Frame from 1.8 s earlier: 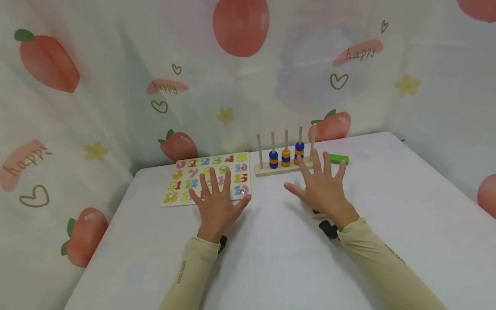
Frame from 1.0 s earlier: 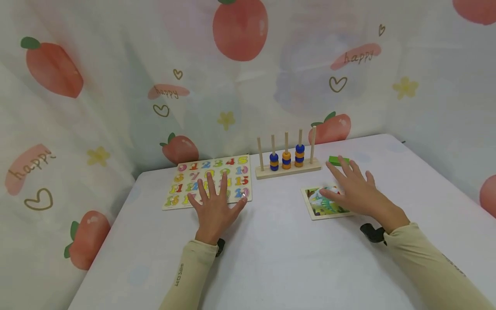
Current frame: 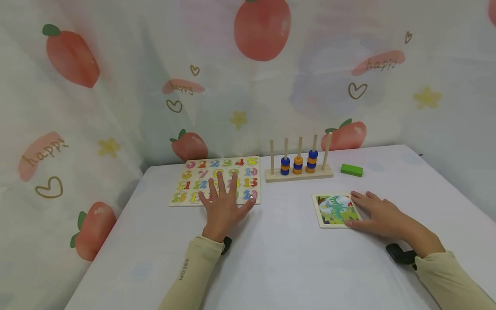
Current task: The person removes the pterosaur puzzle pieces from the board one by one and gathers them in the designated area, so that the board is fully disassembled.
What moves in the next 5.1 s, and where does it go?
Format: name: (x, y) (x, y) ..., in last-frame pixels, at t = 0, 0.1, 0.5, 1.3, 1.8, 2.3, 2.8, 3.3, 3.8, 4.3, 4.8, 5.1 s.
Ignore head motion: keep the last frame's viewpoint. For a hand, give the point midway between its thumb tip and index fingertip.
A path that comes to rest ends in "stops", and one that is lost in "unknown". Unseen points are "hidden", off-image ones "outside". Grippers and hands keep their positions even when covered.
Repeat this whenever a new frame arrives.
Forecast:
puzzle piece with tree branch: (323, 201) (323, 201) (323, 201) (323, 201) (323, 201) (323, 201) (325, 199) (323, 198) (323, 196) (321, 194) (311, 192) (302, 193)
left hand: (253, 186) (253, 185) (261, 181) (322, 191) (328, 200) (328, 201) (329, 200) (328, 198) (329, 198) (328, 192) (317, 190) (308, 189)

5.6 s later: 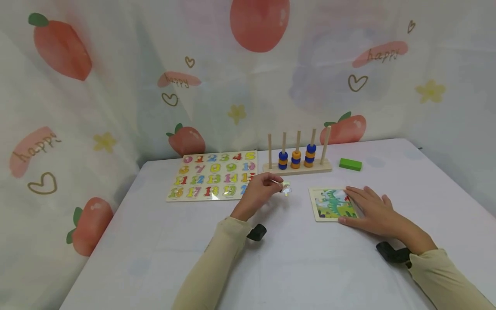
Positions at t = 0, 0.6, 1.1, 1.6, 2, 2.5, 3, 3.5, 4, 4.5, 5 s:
puzzle piece with tree branch: (285, 188) (262, 187) (239, 187) (223, 187) (204, 190) (189, 196) (177, 204) (170, 206) stops
left hand: (291, 183) (269, 182) (246, 181) (231, 182) (211, 185) (197, 191) (184, 198) (176, 201) (176, 202) (178, 185) (200, 172)

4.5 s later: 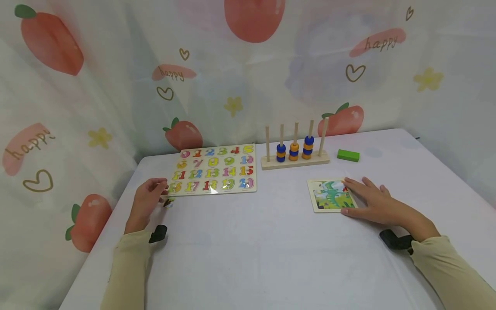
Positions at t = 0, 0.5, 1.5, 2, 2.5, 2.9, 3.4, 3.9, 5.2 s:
left hand: (176, 180) (197, 167) (281, 166) (311, 176) (327, 183) (329, 188) (330, 189) (329, 185) (330, 184)

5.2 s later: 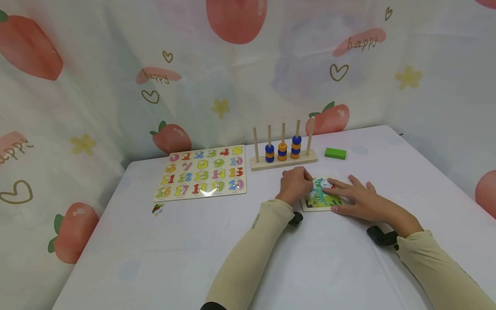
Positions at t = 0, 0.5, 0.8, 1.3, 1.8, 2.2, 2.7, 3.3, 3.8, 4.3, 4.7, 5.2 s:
puzzle piece with teal pterosaur head: (317, 183) (316, 183) (316, 182) (304, 180) (276, 182) (245, 185) (213, 191) (187, 196) (178, 204) stops
left hand: (319, 183) (319, 181) (318, 181) (306, 177) (278, 179) (246, 183) (215, 189) (191, 194) (181, 201) (180, 204) (182, 196) (210, 182)

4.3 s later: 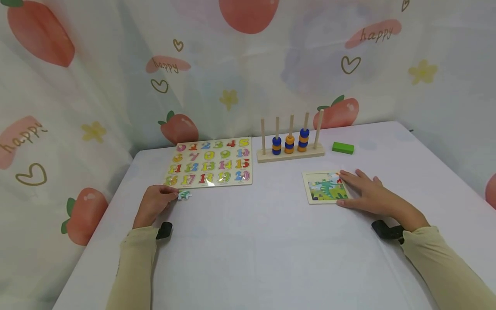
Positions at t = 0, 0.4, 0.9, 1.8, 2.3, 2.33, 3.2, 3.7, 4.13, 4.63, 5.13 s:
left hand: (187, 194) (188, 186) (216, 173) (282, 170) (310, 164) (311, 164) (332, 173) (334, 174) (335, 175) (340, 182) (340, 182)

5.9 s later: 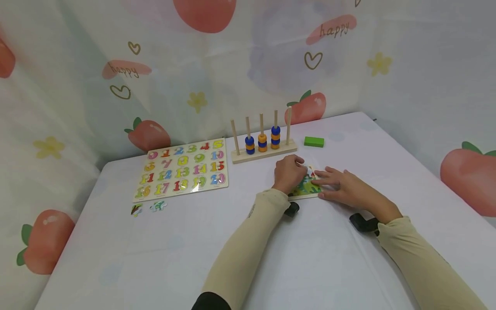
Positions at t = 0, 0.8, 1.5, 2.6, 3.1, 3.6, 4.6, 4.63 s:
pale blue puzzle piece with red tip: (310, 171) (287, 166) (243, 179) (202, 187) (185, 194) (177, 201) stops
left hand: (313, 166) (291, 164) (249, 176) (209, 182) (191, 189) (185, 194) (186, 181) (188, 179)

